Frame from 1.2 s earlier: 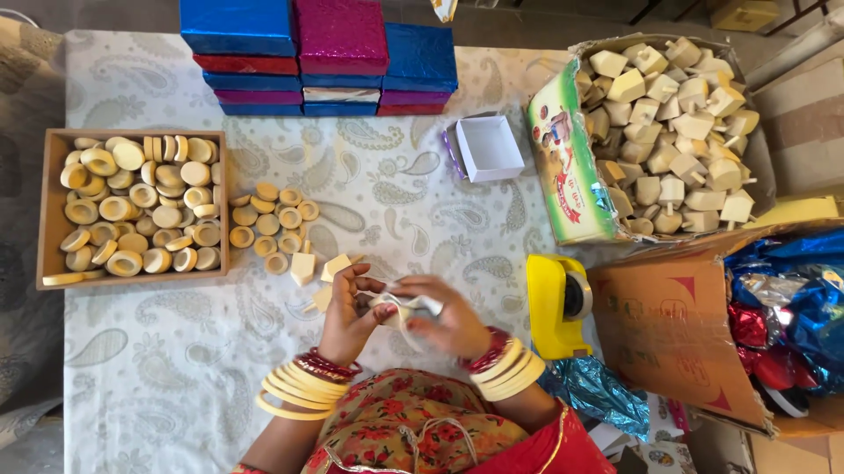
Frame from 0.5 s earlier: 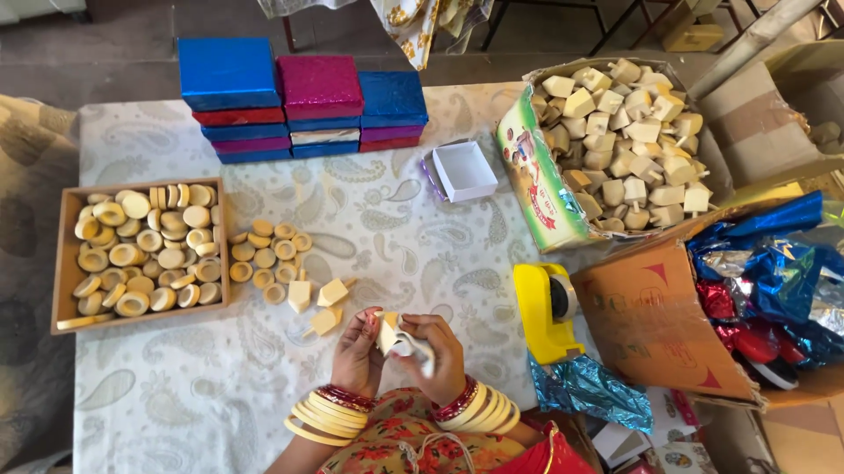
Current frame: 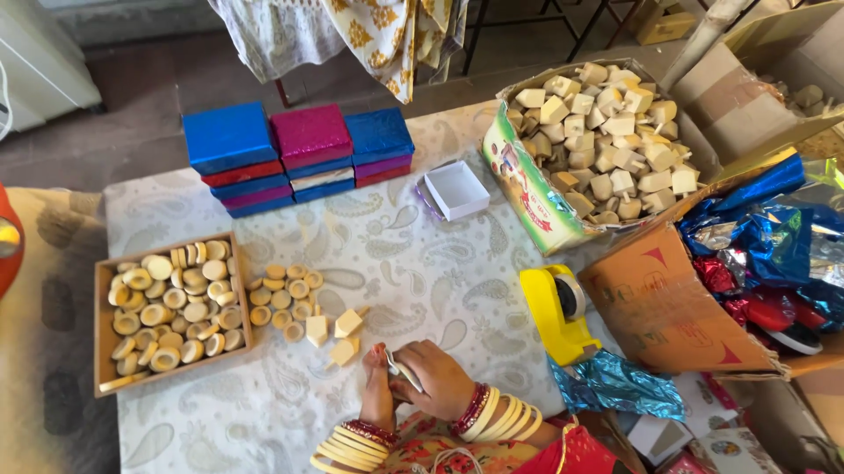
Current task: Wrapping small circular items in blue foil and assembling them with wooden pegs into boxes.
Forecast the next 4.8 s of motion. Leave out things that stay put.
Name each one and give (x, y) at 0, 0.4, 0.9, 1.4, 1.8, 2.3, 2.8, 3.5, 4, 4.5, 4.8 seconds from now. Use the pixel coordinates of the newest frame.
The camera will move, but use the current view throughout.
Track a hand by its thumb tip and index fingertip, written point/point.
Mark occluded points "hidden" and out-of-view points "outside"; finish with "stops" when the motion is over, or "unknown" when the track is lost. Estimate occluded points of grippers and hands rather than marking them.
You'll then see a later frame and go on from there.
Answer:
wooden spinning top: (390, 350) (379, 343) (366, 336) (342, 303) (341, 304) (344, 305) (431, 316) (440, 310) (450, 319) stops
white wiping cloth: (404, 374) (414, 357) (449, 354) (432, 384) (441, 397) stops
small white open box: (456, 190) (456, 190) (456, 190) (456, 190) (456, 190) (418, 284) (437, 322) (440, 323) (427, 321) (425, 328) (427, 329)
left hand: (374, 353)/(385, 346) (409, 361)/(406, 345) (363, 345)/(359, 331) (347, 313)/(331, 302) (344, 314)/(329, 302) (347, 317)/(336, 302) (426, 327)/(422, 304) (440, 321)/(439, 299) (444, 326)/(440, 309) (374, 303)/(365, 290) (292, 292)/(283, 266)
right hand: (397, 384)/(394, 359) (419, 360)/(408, 343) (447, 330)/(438, 340) (423, 382)/(420, 349) (442, 247)/(446, 235) (443, 335)/(438, 320) (451, 376)/(441, 361) (450, 375)/(436, 361) (455, 379)/(439, 370) stops

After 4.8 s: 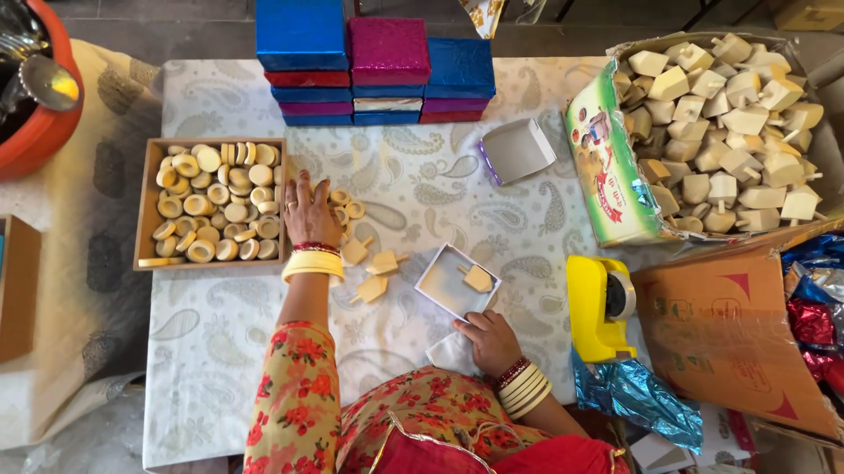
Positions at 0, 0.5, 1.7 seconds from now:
left hand: (330, 210)/(327, 181) (324, 206)/(327, 176) (449, 262)/(454, 259)

